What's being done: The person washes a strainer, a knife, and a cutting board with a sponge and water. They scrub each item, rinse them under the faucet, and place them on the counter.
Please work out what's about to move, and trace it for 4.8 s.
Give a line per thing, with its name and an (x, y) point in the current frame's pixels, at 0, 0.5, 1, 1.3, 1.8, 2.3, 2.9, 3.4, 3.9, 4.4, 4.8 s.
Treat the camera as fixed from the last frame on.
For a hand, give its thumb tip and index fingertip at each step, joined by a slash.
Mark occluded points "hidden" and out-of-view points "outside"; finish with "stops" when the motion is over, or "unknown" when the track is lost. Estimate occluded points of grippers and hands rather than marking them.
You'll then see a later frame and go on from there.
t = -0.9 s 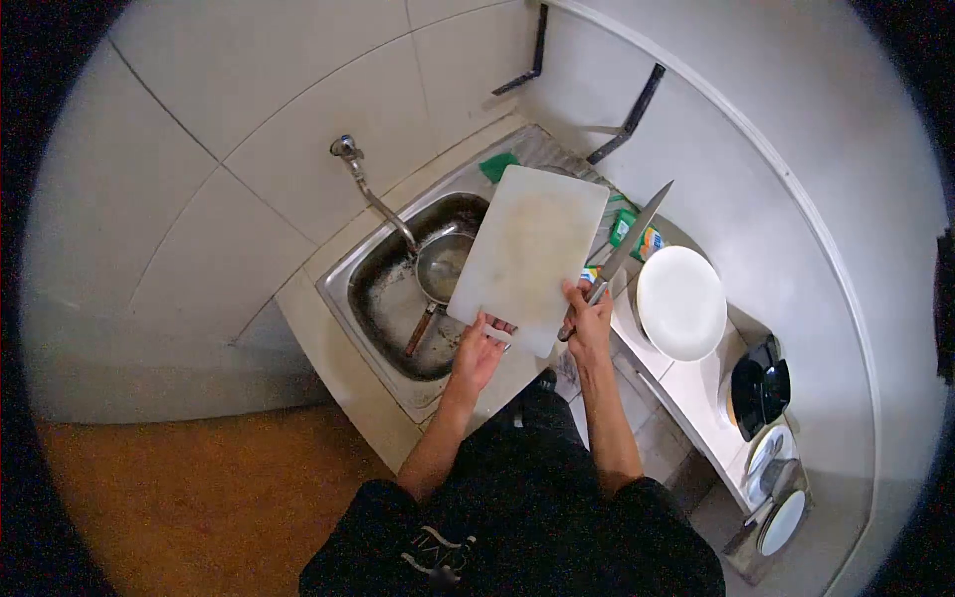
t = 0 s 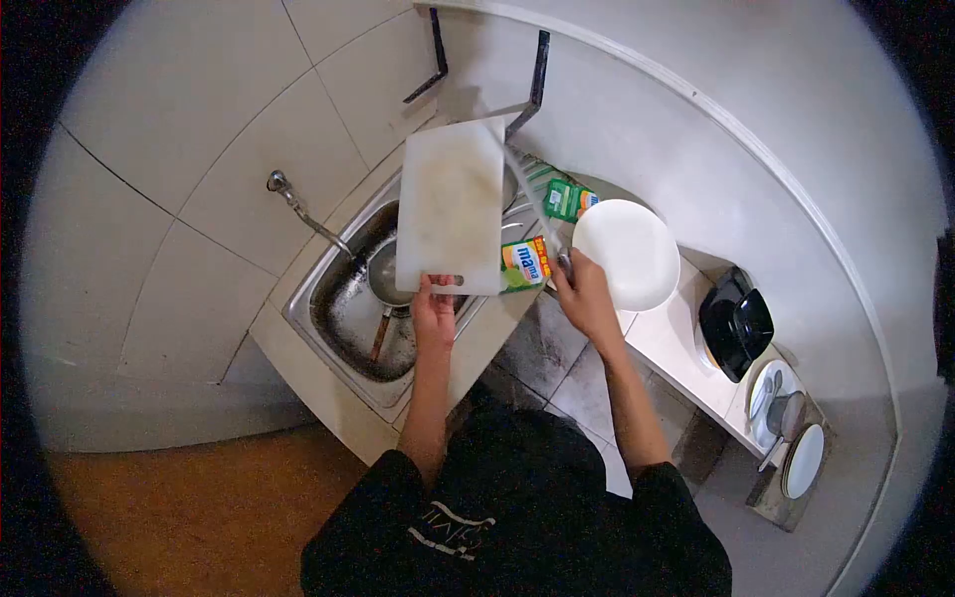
white plastic cutting board: (452, 209) (530, 218) (747, 367) (771, 461) (759, 527) (779, 506) (833, 433) (816, 395) (808, 392) (813, 410) (797, 440)
large kitchen knife: (543, 224) (620, 218) (793, 431) (777, 531) (739, 573) (761, 561) (784, 492) (779, 462) (791, 460) (797, 506) (805, 548)
metal mesh strainer: (792, 419) (792, 419) (792, 419) (792, 419) (792, 419) (792, 419) (792, 419) (792, 419) (795, 421) (805, 466) (821, 505)
left hand: (423, 278)/(430, 270) (458, 272)/(469, 263) (677, 333)/(684, 337) (752, 411)/(755, 432) (756, 469)/(747, 469) (783, 468)/(775, 476) (825, 400)/(818, 417) (801, 392)/(797, 401) (791, 384)/(789, 394) (801, 391)/(793, 404) (787, 415)/(780, 428)
right hand: (554, 265)/(569, 274) (589, 260)/(594, 256) (766, 407)/(760, 415) (775, 505)/(772, 501) (750, 561)/(746, 563) (765, 544)/(761, 542) (773, 483)/(769, 478) (765, 457)/(766, 450) (776, 458)/(774, 452) (781, 502)/(781, 495) (793, 535)/(794, 528)

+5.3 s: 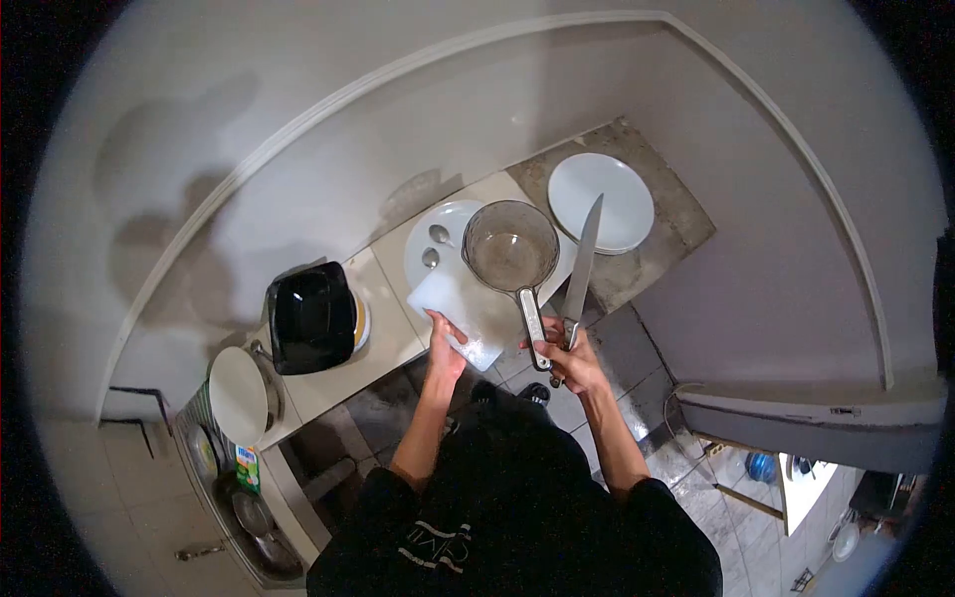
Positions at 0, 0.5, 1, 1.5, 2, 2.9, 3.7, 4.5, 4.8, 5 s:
white plastic cutting board: (485, 298) (432, 316) (412, 337) (357, 336) (336, 350) (357, 344) (362, 351) (344, 370) stops
large kitchen knife: (577, 287) (510, 290) (543, 260) (498, 257) (482, 235) (533, 247) (516, 270) (482, 238) (481, 240) (447, 256)
metal mesh strainer: (515, 260) (441, 278) (417, 299) (340, 315) (317, 329) (346, 313) (354, 321) (327, 347) stops
metal spoon: (449, 243) (449, 243) (449, 243) (449, 243) (452, 246) (500, 229) (488, 246) (463, 252) (455, 248) (450, 252)
left hand: (427, 310)/(455, 303) (387, 340)/(405, 331) (364, 369)/(385, 369) (302, 396)/(325, 400) (289, 414)/(310, 416) (303, 395)/(323, 396) (306, 398)/(327, 401) (302, 427)/(318, 427) stops
right hand: (539, 343)/(536, 322) (506, 331)/(492, 342) (527, 284)/(527, 304) (484, 287)/(487, 293) (478, 267)/(484, 264) (512, 271)/(513, 269) (508, 300)/(505, 294) (485, 264)/(493, 269) (480, 270)/(490, 274) (448, 290)/(462, 288)

